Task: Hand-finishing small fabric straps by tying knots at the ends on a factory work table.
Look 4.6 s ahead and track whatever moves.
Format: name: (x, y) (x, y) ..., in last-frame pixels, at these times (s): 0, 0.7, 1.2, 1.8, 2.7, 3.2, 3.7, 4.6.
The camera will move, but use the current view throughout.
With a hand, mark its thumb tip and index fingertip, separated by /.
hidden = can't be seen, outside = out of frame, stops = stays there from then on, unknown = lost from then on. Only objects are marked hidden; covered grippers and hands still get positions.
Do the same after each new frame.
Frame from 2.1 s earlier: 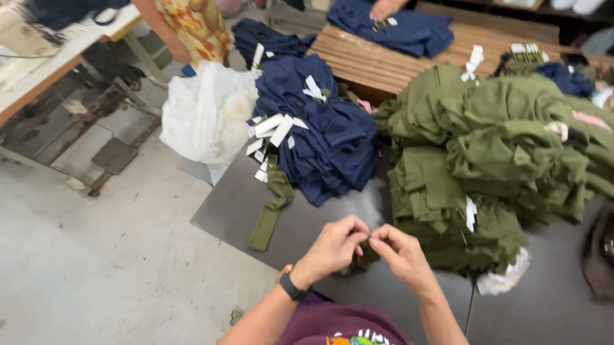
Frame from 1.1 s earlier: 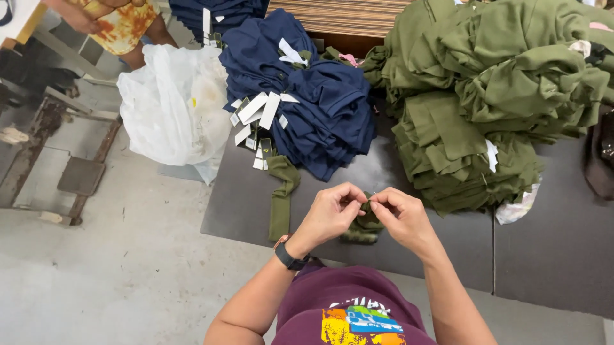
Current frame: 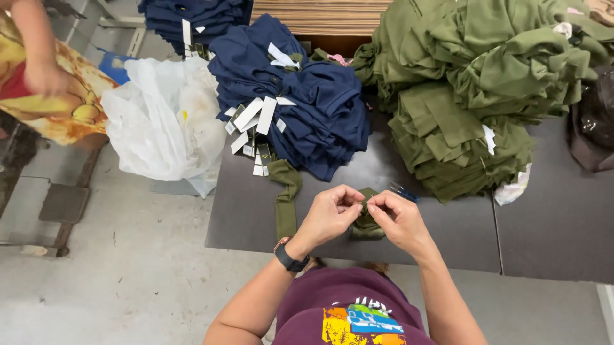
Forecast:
olive green fabric strap: (366, 217) (391, 210) (394, 198) (395, 194) stops
left hand: (360, 208)/(363, 198) (391, 188)/(393, 188) (398, 170)/(398, 174) (398, 168)/(398, 172) (402, 164)/(406, 166) (402, 166)/(406, 166) (405, 167)/(404, 164) (407, 166)/(403, 165)
right hand: (370, 207)/(368, 210) (406, 180)/(398, 184) (409, 181)/(403, 179) (408, 175)/(404, 172) (418, 175)/(412, 168) stops

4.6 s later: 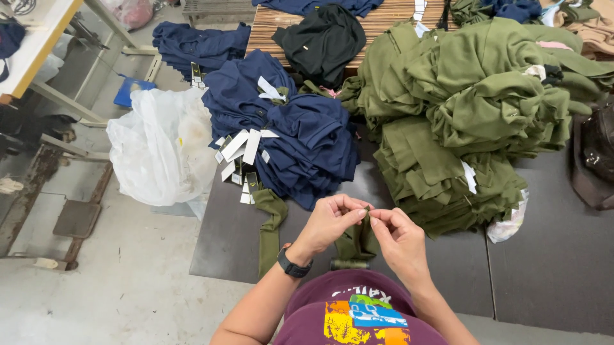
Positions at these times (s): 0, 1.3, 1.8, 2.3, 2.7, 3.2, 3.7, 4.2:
olive green fabric strap: (357, 239) (358, 237) (345, 232) (347, 233) (357, 236) (359, 244) (363, 247) (359, 242)
left hand: (366, 212)/(364, 209) (360, 208)/(361, 207) (331, 194)/(331, 194) (328, 194)/(328, 194) (358, 208)/(359, 209) (370, 225)/(370, 223) (372, 229)/(372, 223) (364, 216)/(364, 213)
right hand: (373, 219)/(369, 213) (407, 205)/(399, 209) unknown

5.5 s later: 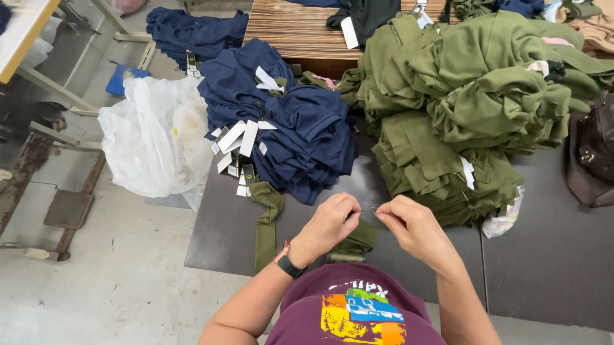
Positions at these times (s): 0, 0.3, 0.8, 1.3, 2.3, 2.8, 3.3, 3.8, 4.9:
olive green fabric strap: (358, 239) (354, 239) (351, 242) (347, 247) hidden hidden (293, 246) (355, 239) (361, 226)
left hand: (356, 211)/(356, 215) (351, 209)/(350, 211) (348, 216)/(347, 218) (338, 228)/(338, 229) (274, 259)/(282, 257) (257, 263)/(265, 262) (285, 229)/(287, 227) (352, 216)/(353, 213) (371, 206)/(372, 205)
right hand: (381, 215)/(375, 216) (376, 215)/(371, 220) (366, 201)/(362, 205) (355, 209)/(353, 211) unknown

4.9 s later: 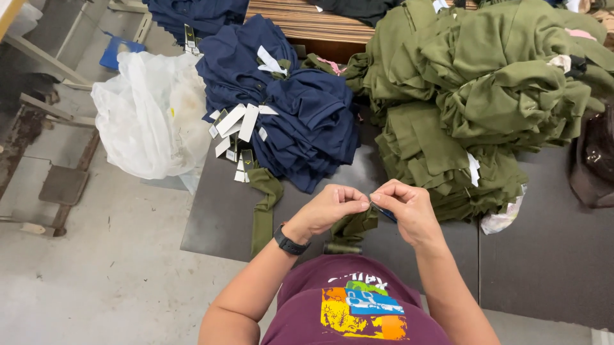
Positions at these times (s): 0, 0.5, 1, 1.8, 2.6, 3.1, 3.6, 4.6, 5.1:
olive green fabric strap: (355, 224) (359, 224) (362, 224) (362, 225) (358, 226) (358, 227) (351, 228) (344, 226) (341, 222)
sewing needle with thread: (370, 201) (374, 201) hidden hidden hidden hidden (389, 199) hidden hidden
left hand: (366, 204)/(368, 203) (368, 206)/(370, 207) (369, 210)/(372, 209) (373, 211)/(370, 202) (369, 211)/(365, 203) (368, 214)/(366, 205) (365, 217)/(365, 206) (331, 236)/(337, 233) (320, 237)/(324, 234)
right hand: (371, 198)/(374, 202) (376, 196)/(378, 201) (378, 193)/(378, 200) (374, 197)/(374, 201) (373, 194)/(371, 200) (377, 197)/(375, 201) (420, 173)/(419, 178) (544, 213)/(538, 215) (527, 228)/(535, 226)

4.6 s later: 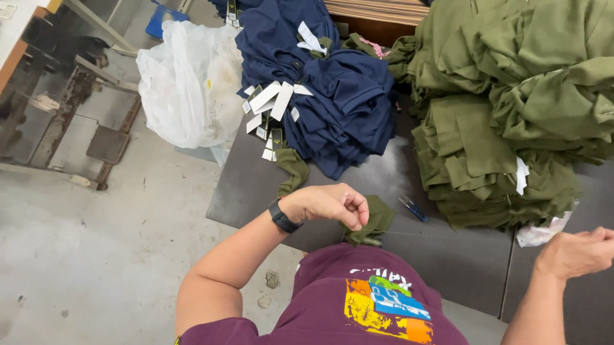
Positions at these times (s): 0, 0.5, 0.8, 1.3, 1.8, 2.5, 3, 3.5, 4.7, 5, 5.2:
olive green fabric strap: (371, 218) (369, 215) (367, 215) (367, 213) (372, 214) (374, 217) (367, 218) (369, 217) (399, 227) (397, 230) (400, 236)
blue thread snips: (413, 208) (413, 208) (413, 208) (413, 208) (414, 198) (395, 210) (409, 203) (420, 206) stops
left hand: (357, 228)/(363, 225) (345, 226)/(350, 224) (336, 213)/(340, 211) (351, 208)/(355, 203) (364, 212)/(373, 207) (383, 214)/(392, 200) (370, 203)/(374, 182) (386, 192)/(380, 181) (396, 223)/(394, 222) (390, 225)/(384, 225) (394, 239)/(384, 237)
right hand: (601, 234)/(592, 236) (575, 248)/(586, 247) (516, 254)/(521, 252) (429, 220)/(430, 218) (420, 206)/(414, 204) (390, 218)/(392, 208) (408, 208)/(415, 199) (376, 205)/(381, 202) (419, 219)/(419, 228) (409, 232)/(413, 238) (414, 237)/(421, 241)

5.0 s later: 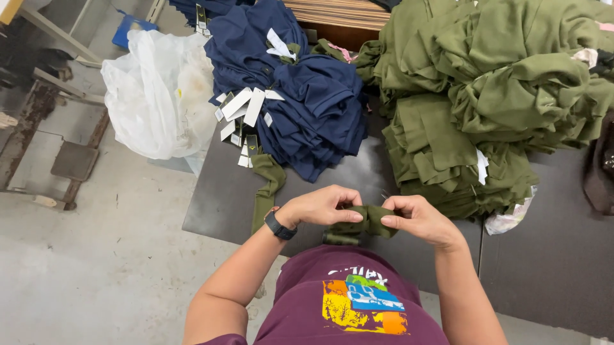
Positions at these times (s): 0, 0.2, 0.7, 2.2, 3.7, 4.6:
olive green fabric strap: (368, 220) (371, 226) (383, 230) (383, 212) stops
left hand: (362, 217)/(356, 217) (365, 229)/(357, 229) (372, 240)/(362, 234) (376, 205)/(383, 200) (386, 206)/(388, 201) (385, 203)/(385, 200)
right hand: (380, 222)/(384, 227) (384, 226)/(391, 230) (389, 235)/(389, 233) (388, 210)/(388, 203) (392, 210)/(394, 212) (393, 211)/(395, 210)

